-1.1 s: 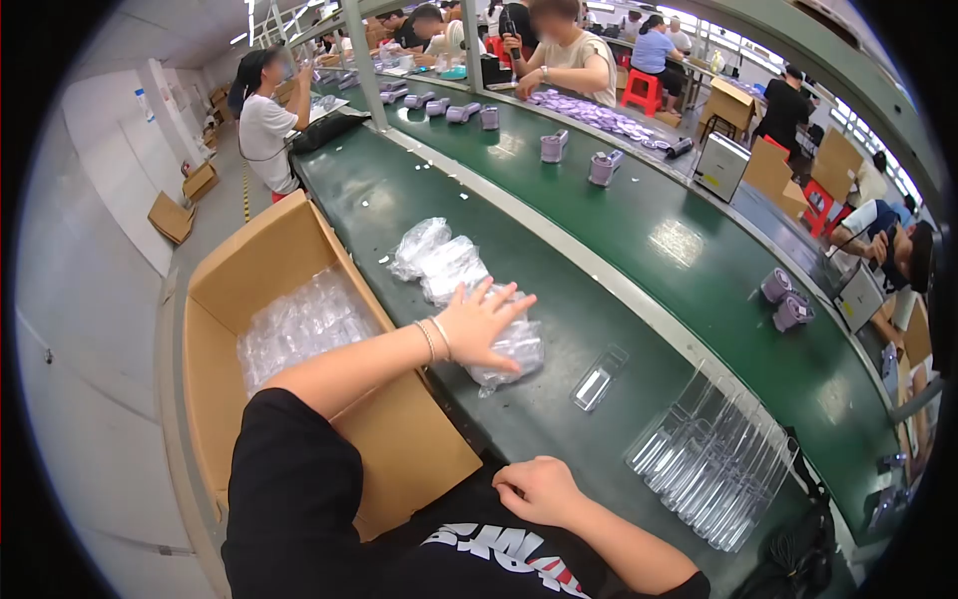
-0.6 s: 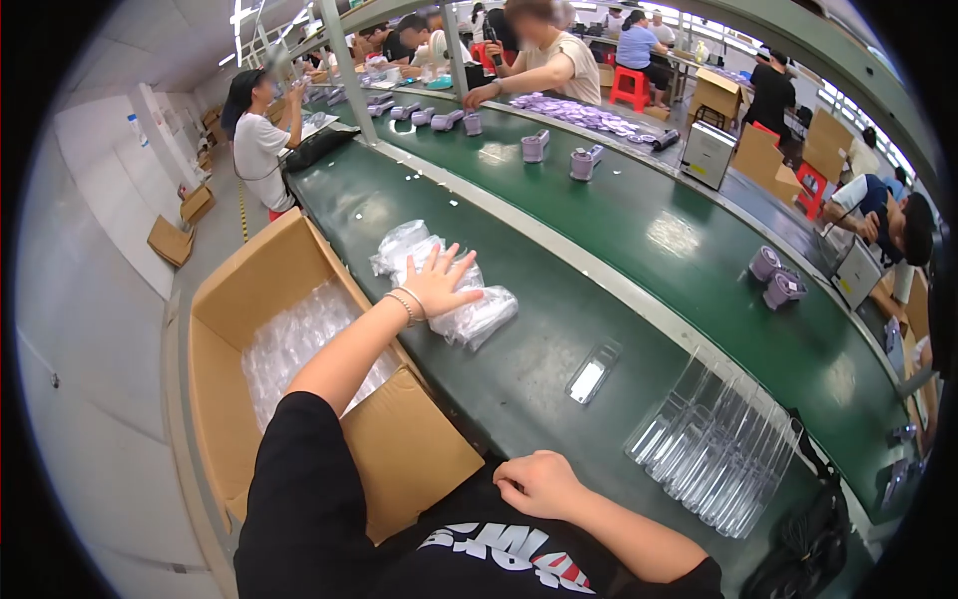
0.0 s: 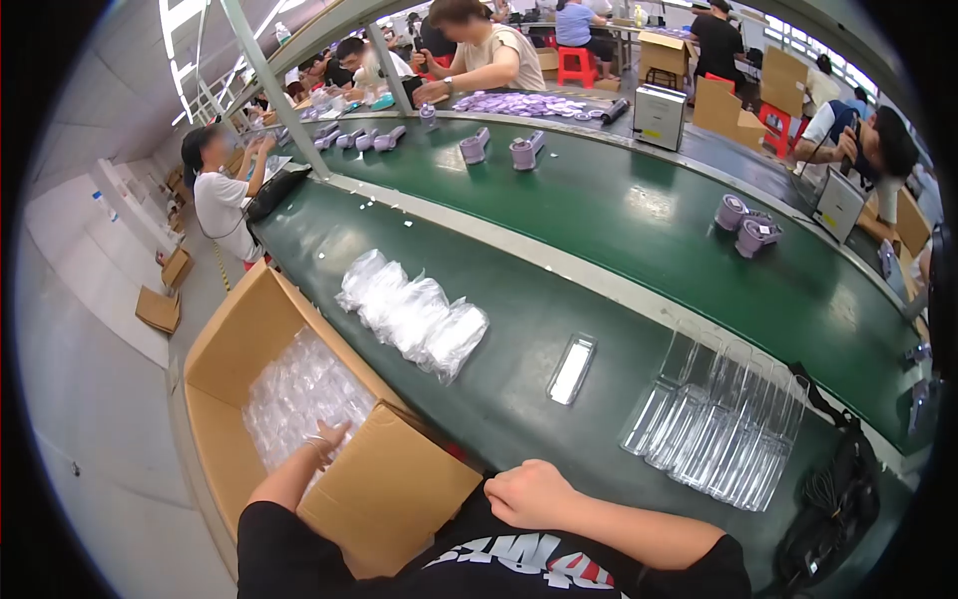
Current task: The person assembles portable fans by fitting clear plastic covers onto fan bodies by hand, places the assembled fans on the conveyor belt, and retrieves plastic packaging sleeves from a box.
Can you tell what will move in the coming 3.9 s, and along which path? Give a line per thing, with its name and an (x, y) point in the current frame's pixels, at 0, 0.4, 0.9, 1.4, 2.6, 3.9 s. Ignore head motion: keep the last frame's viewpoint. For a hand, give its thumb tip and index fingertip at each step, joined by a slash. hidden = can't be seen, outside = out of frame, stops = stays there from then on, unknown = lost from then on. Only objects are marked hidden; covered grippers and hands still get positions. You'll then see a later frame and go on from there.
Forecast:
left hand: (347, 418)/(319, 421) (371, 411)/(329, 404) (384, 396)/(348, 377) (404, 382)/(370, 358) (502, 336)/(503, 315) (496, 271)/(491, 266)
right hand: (495, 500)/(505, 499) (497, 499)/(502, 498) (500, 499)/(503, 498) (500, 499)/(507, 497) (502, 498)/(503, 495) (533, 283)/(564, 270)

